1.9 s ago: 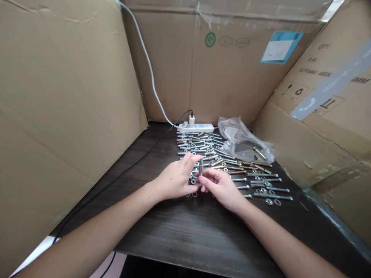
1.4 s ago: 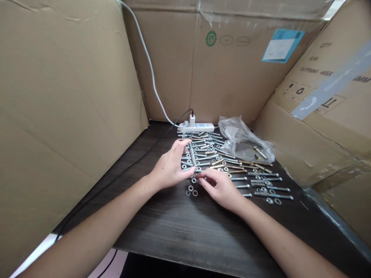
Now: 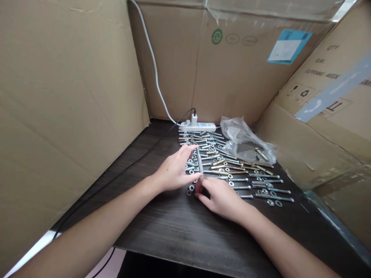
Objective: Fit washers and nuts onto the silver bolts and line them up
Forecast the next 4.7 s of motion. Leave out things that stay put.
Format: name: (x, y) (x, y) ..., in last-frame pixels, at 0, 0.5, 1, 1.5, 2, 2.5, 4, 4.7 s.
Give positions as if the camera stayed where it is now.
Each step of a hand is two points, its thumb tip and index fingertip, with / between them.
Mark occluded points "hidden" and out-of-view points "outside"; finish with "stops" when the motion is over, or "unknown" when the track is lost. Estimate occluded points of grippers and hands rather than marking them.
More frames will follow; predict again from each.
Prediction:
silver bolt: (199, 161) (208, 175) (210, 176) (208, 175) (210, 178) (209, 180) (206, 181) (195, 157)
silver flat washer: (197, 192) (214, 162) (214, 162) (213, 164) (213, 166) (213, 168) hidden hidden
left hand: (199, 175)/(200, 149) (203, 189)/(211, 163) (205, 190)/(216, 161) (203, 187)/(218, 163) (203, 190)/(218, 179) (203, 191)/(219, 180) (205, 192)/(214, 169) (195, 170)/(195, 146)
right hand: (200, 195)/(199, 195) (216, 162)/(218, 163) (217, 162)/(217, 164) (215, 162)/(216, 163) (217, 161)/(215, 161) (214, 162)/(209, 164) (207, 171)/(202, 172) (195, 193)/(190, 189)

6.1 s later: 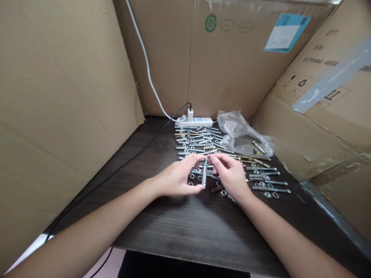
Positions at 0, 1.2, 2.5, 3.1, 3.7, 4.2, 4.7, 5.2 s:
silver bolt: (205, 174) (204, 172) (191, 149) (199, 159) (204, 172) (206, 173) (208, 172) (205, 178)
silver hex nut: hidden hidden (194, 179) (201, 169) (209, 158) (211, 159) (212, 161) (206, 166)
left hand: (201, 188)/(208, 160) (200, 183)/(208, 156) (193, 163)/(186, 135) (198, 172)/(198, 145) (200, 185)/(208, 159) (201, 186)/(211, 158) (201, 183)/(212, 163) (203, 191)/(211, 162)
right hand: (211, 158)/(208, 159) (208, 164)/(206, 159) (194, 184)/(193, 181) (194, 188)/(196, 187) (212, 158)/(209, 160) (214, 156)/(212, 163) (214, 156)/(211, 160) (208, 162)/(205, 166)

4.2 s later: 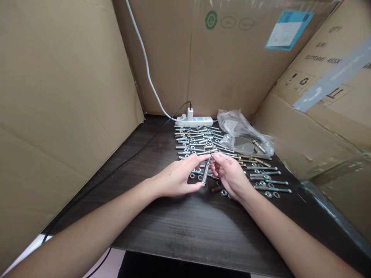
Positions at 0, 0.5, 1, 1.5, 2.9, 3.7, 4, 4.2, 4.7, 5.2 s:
silver bolt: (206, 173) (208, 171) (205, 177) (206, 179) (208, 180) (208, 180) (207, 180) (207, 180) stops
silver hex nut: (211, 158) (212, 160) (207, 165) (208, 166) (209, 167) (209, 167) (209, 167) (208, 168) (211, 169) (209, 170)
left hand: (201, 185)/(211, 157) (201, 183)/(212, 162) (203, 191)/(211, 162) (202, 193)/(212, 163) (203, 194)/(214, 164) (203, 194)/(214, 163) (202, 194)/(212, 163) (203, 194)/(213, 161) (203, 195)/(216, 163) (203, 196)/(217, 164)
right hand: (214, 156)/(212, 162) (214, 156)/(212, 160) (208, 162)/(205, 166) (211, 164)/(205, 165) (212, 166)/(205, 167) (211, 165)/(206, 166) (210, 167)/(207, 166) (207, 168)/(210, 168) (214, 166)/(208, 165) (211, 170)/(204, 168)

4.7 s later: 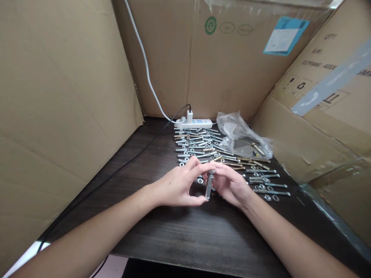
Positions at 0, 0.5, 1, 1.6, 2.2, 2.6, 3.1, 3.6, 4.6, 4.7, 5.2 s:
silver bolt: (209, 185) (208, 187) (207, 183) (205, 180) (206, 180) (205, 179) (197, 173) (190, 168) stops
silver hex nut: (212, 173) (209, 175) (210, 171) (207, 169) (209, 168) (207, 168) (195, 164) (188, 159) (190, 160) stops
clear plastic bag: (242, 137) (242, 137) (242, 137) (242, 137) (242, 137) (242, 137) (238, 133) (233, 139) stops
left hand: (203, 200)/(217, 167) (203, 200)/(217, 168) (200, 196)/(215, 167) (200, 193)/(213, 162) (200, 192)/(213, 163) (200, 190)/(212, 162) (196, 188)/(198, 160) (191, 179)/(191, 154) stops
right hand: (214, 171)/(208, 169) (211, 175)/(204, 173) (212, 170)/(204, 169) (209, 169)/(206, 167) (215, 166)/(208, 164) (213, 167)/(205, 162) (250, 123)/(246, 121) (235, 135)/(230, 137) (241, 138)/(240, 141) stops

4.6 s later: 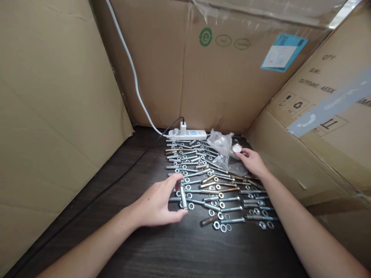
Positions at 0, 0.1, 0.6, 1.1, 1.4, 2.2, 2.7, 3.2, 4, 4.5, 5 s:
silver bolt: (183, 195) (183, 196) (184, 195) (184, 198) (184, 197) (184, 198) (184, 199) (184, 198) (198, 195) (198, 199) (199, 199)
silver hex nut: (181, 185) (181, 185) (183, 185) (182, 187) (182, 186) (182, 187) (183, 188) (183, 187) (198, 183) (198, 187) (200, 189)
clear plastic bag: (230, 155) (230, 155) (230, 156) (230, 155) (230, 154) (231, 152) (231, 151) (238, 147) (243, 154) stops
left hand: (183, 212)/(184, 181) (183, 211)/(184, 180) (184, 212)/(185, 180) (184, 214)/(186, 182) (185, 214)/(186, 183) (185, 215)/(186, 183) (185, 217)/(186, 183) (185, 218)/(187, 184) (194, 206)/(204, 182) (195, 210)/(205, 185) (194, 211)/(206, 184)
right hand: (236, 153)/(236, 155) (236, 154)/(236, 155) (236, 155)/(236, 155) (235, 153)/(236, 154) (235, 153)/(236, 153) (236, 149)/(237, 148) (228, 151)/(227, 152) (232, 145)/(241, 140) (201, 184)/(198, 183) (202, 188)/(199, 190) (201, 189)/(196, 188)

